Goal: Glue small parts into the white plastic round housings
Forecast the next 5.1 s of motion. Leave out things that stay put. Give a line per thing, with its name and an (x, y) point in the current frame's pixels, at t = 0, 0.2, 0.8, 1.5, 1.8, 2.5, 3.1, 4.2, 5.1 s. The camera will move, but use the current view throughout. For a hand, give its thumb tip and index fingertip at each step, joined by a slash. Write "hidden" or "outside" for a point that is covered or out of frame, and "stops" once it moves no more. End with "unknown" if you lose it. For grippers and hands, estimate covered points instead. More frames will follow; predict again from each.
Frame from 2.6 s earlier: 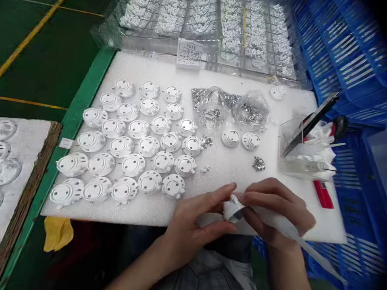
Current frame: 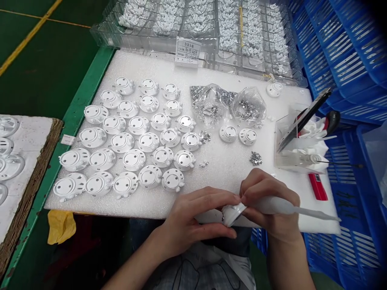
white round plastic housing: (233, 213) (234, 213) (234, 213) (231, 211) (224, 196) (230, 194) (235, 199) (233, 202) (238, 216)
translucent glue bottle: (275, 205) (277, 205) (274, 205) (271, 177) (290, 173) (306, 170) (305, 152) (283, 207) (288, 211)
left hand: (240, 244)/(247, 204) (239, 241)/(249, 198) (241, 243)/(250, 201) (233, 231)/(230, 190) (221, 188)/(228, 179) (228, 185)/(231, 177) (238, 212)/(238, 184) (241, 217)/(237, 185) (245, 244)/(251, 207)
right hand: (232, 210)/(242, 205) (232, 209)/(244, 206) (230, 208)/(240, 204) (270, 186)/(262, 173) (316, 175)/(277, 162) (352, 152)/(297, 183) (356, 151)/(283, 168) (236, 196)/(234, 195) (243, 207)/(247, 207)

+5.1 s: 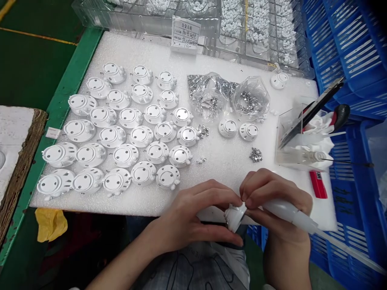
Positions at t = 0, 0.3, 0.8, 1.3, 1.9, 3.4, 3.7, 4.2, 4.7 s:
white round plastic housing: (235, 217) (235, 217) (235, 212) (236, 214) (236, 214) (230, 191) stops
translucent glue bottle: (289, 213) (287, 212) (280, 203) (281, 209) (281, 211) (307, 158) (312, 164) (302, 178) (300, 179)
left hand: (241, 245)/(249, 207) (243, 251)/(248, 208) (241, 244)/(243, 202) (244, 250)/(249, 206) (245, 248)/(249, 205) (229, 177)/(237, 183) (229, 177)/(235, 182) (229, 178)/(234, 181) (229, 177)/(234, 178)
right hand: (241, 207)/(246, 208) (239, 206)/(245, 206) (236, 201)/(247, 193) (238, 205)/(255, 200) (240, 206)/(257, 202) (356, 141)/(289, 160) (331, 146)/(300, 171) (294, 164)/(290, 191) (292, 164)/(286, 192)

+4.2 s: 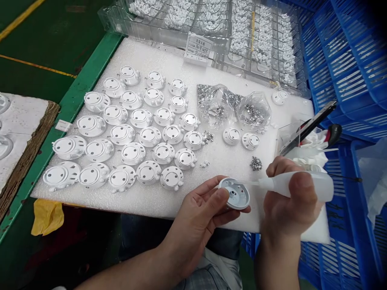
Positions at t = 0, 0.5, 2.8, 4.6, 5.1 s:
white round plastic housing: (234, 194) (234, 194) (231, 200) (238, 204) (236, 204)
translucent glue bottle: (301, 186) (299, 187) (243, 163) (236, 160) (236, 160)
thin metal pick: hidden hidden hidden (301, 203) (293, 196)
left hand: (234, 182)/(237, 185) (234, 181)/(237, 183) (228, 197)/(232, 187) (238, 199)/(237, 188) (240, 201)/(237, 188)
right hand: (294, 172)/(289, 199) (292, 172)/(285, 199) (244, 162)/(251, 153) (310, 213)/(279, 193) (325, 218)/(303, 190)

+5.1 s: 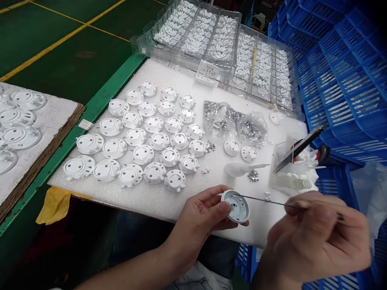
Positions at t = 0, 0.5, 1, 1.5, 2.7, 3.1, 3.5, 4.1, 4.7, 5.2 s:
thin metal pick: (287, 205) outside hidden hidden hidden hidden hidden hidden hidden hidden
small white plastic part: (267, 196) (267, 196) (271, 196) (270, 195) (236, 202) hidden hidden hidden hidden hidden
left hand: (238, 201)/(236, 194) (241, 198)/(234, 190) (240, 199)/(235, 192) (245, 204)/(238, 195) (238, 204)/(234, 203) (234, 211)/(237, 208) (233, 211)/(237, 209) (230, 212)/(239, 206) (234, 212)/(239, 206) (242, 225)/(243, 207)
right hand: (314, 226)/(295, 200) outside (277, 208)/(273, 200) (271, 209)/(270, 204) (240, 202)/(235, 197) (245, 213)/(246, 212) (238, 211)/(239, 211) (236, 209)/(240, 211) (237, 214)/(242, 214) (241, 213)/(240, 209)

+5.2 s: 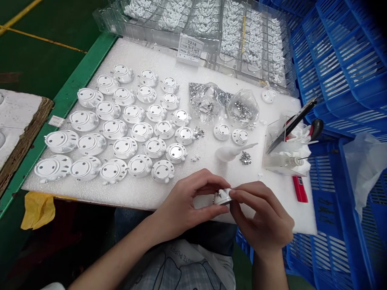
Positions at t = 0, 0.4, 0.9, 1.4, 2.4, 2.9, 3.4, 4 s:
white round plastic housing: (223, 197) (226, 199) (228, 203) (227, 207) stops
left hand: (231, 209)/(232, 191) (234, 212)/(234, 192) (235, 226)/(241, 195) (235, 231)/(240, 199) (233, 233)/(241, 195) (233, 232)/(248, 195) (235, 234)/(244, 198) (236, 232)/(245, 194)
right hand: (231, 197)/(227, 193) (233, 198)/(236, 196) (234, 197)/(239, 200) (233, 201)/(228, 202) (233, 199)/(238, 207) (235, 199)/(238, 203) (233, 201)/(235, 204) (234, 199)/(241, 207)

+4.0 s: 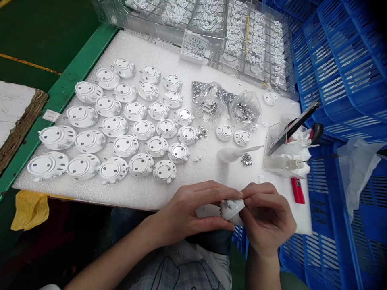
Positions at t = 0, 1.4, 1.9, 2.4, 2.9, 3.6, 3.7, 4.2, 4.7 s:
white round plastic housing: (232, 209) (224, 194) (227, 198) stops
translucent glue bottle: (229, 155) (298, 169) (294, 175) (293, 192) stops
left hand: (240, 233)/(249, 196) (225, 181)/(227, 188) (230, 181)/(229, 193) (230, 185)/(227, 192) stops
right hand: (236, 200)/(245, 209) (333, 175)/(278, 171) (335, 165)/(286, 180) (293, 179)/(276, 201) (293, 179)/(276, 201) (288, 177)/(277, 202) (288, 177)/(277, 201) (292, 179)/(277, 201) (294, 178)/(280, 201)

